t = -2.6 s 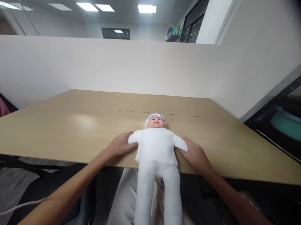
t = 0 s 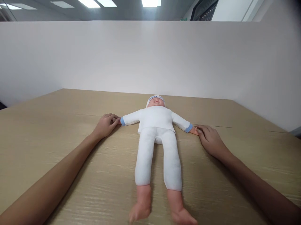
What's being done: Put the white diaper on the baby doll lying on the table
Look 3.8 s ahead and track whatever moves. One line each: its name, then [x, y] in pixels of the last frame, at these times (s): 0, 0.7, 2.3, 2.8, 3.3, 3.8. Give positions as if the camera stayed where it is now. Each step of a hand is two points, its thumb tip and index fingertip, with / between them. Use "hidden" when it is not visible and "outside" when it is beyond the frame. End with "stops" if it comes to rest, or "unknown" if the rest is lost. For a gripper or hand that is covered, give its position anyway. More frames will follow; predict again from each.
right hand: [199, 131]/[194, 128] [199, 131]/[198, 133] unknown

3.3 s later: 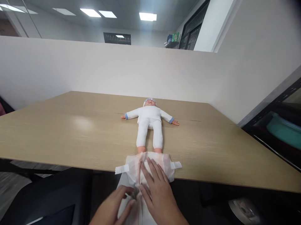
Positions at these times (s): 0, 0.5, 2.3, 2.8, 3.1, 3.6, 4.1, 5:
white diaper: [147, 186] [146, 181] hidden hidden hidden [148, 135] stops
left hand: [134, 201]/[135, 197] [142, 150]/[161, 145] unknown

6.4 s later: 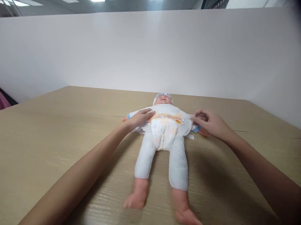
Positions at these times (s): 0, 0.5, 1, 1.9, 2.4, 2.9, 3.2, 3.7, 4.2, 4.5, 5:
left hand: [158, 112]/[151, 118] [157, 112]/[150, 119] [155, 109]/[157, 108] [185, 134]/[181, 125] [184, 131]/[183, 118] [186, 132]/[182, 114] [185, 131]/[182, 114] [184, 130]/[182, 115] [184, 129]/[182, 114] [184, 132]/[186, 112] [133, 125]/[132, 126]
right hand: [190, 117]/[192, 117] [182, 130]/[178, 117] [187, 134]/[190, 135] [187, 121]/[196, 130] [174, 120]/[179, 126] [183, 120]/[194, 127] [178, 120]/[186, 128] [175, 117]/[181, 126] [182, 117]/[178, 122] [185, 136]/[178, 122] [185, 136]/[178, 122]

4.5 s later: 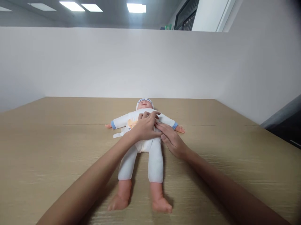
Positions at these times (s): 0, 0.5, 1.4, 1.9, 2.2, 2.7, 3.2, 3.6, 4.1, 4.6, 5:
left hand: [161, 133]/[162, 115] [117, 132]/[116, 133] [117, 132]/[117, 136] [124, 122]/[122, 128] [130, 121]/[129, 127] [141, 127]/[133, 128] [140, 129]/[138, 125] [139, 131]/[137, 124] [136, 131]/[140, 126] [138, 156]/[137, 158] [145, 155]/[135, 152]
right hand: [162, 137]/[155, 125] [162, 136]/[155, 125] [130, 124]/[123, 127] unknown

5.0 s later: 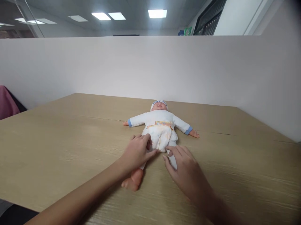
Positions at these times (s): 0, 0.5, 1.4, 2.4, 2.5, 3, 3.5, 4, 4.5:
left hand: [160, 151]/[150, 148] [156, 149]/[153, 149] [155, 148]/[148, 142] [159, 148]/[155, 146] [159, 146]/[157, 143] [157, 147]/[153, 147] [158, 146]/[157, 148] [161, 147]/[158, 147] [157, 141]/[159, 143]
right hand: [168, 156]/[165, 151] [163, 156]/[162, 151] [164, 153]/[163, 152] [163, 155]/[165, 147] [164, 151]/[168, 145] [168, 147]/[173, 148] [168, 147]/[168, 149] [163, 149]/[163, 150] [165, 144]/[163, 145]

